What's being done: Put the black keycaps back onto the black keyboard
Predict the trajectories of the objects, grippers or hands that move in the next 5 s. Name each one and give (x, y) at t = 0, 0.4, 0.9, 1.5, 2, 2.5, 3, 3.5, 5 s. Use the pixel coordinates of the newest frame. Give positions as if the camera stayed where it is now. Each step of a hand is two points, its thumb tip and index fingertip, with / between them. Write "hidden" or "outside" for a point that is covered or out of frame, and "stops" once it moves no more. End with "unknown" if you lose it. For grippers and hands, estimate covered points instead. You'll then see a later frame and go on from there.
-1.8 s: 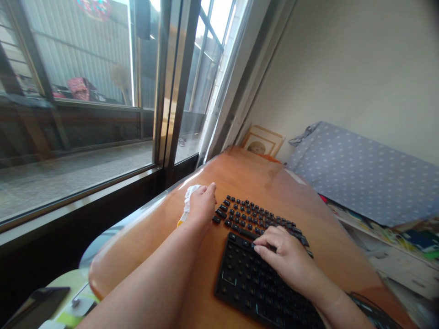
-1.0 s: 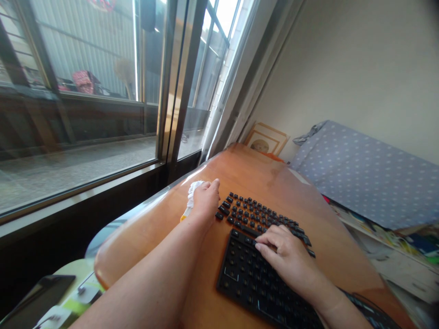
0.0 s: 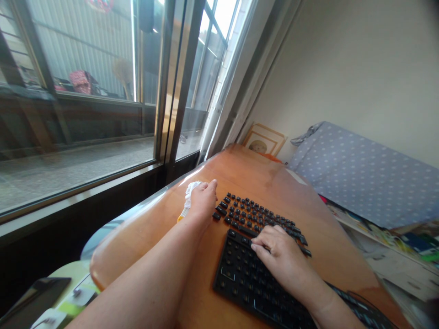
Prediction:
black keycap: hidden hidden hidden hidden hidden (249, 199) (248, 199) hidden (260, 246)
right hand: (255, 244)/(254, 253) (255, 245)/(254, 253) (260, 247)/(255, 257) (268, 238)/(260, 241) (266, 208)/(262, 211) (248, 198)/(250, 196) (246, 199)/(248, 198) unknown

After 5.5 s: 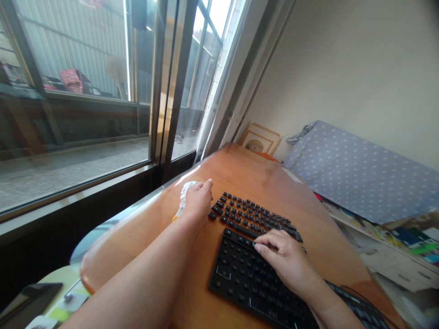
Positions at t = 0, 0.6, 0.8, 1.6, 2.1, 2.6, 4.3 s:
right hand: (257, 244)/(254, 248) (257, 244)/(255, 250) (257, 245)/(255, 250) (257, 245)/(254, 253) (257, 246)/(253, 252) (258, 245)/(253, 251) (264, 205)/(262, 208)

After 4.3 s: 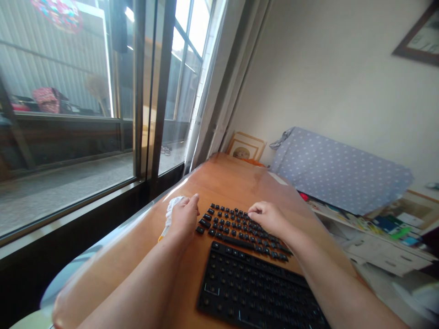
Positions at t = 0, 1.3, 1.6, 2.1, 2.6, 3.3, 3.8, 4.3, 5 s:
black keycap: hidden (237, 210) (237, 210) (244, 211) (250, 254) (250, 256) stops
right hand: (250, 214)/(249, 216) (235, 209)/(236, 208) (234, 210)/(235, 208) (245, 213)/(244, 216) (253, 255)/(251, 261) (252, 256)/(251, 263) (252, 257)/(251, 264) stops

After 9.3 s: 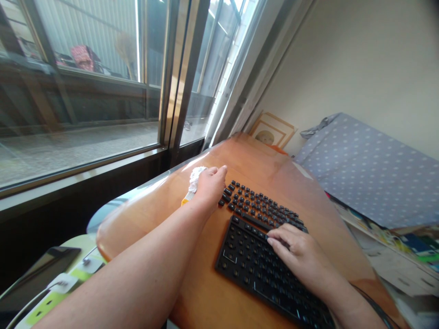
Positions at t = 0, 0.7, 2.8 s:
left hand: (226, 167)/(222, 182) (226, 166)/(222, 182) (233, 157)/(225, 177)
right hand: (272, 239)/(266, 243) (273, 240)/(266, 244) (396, 260)/(401, 289)

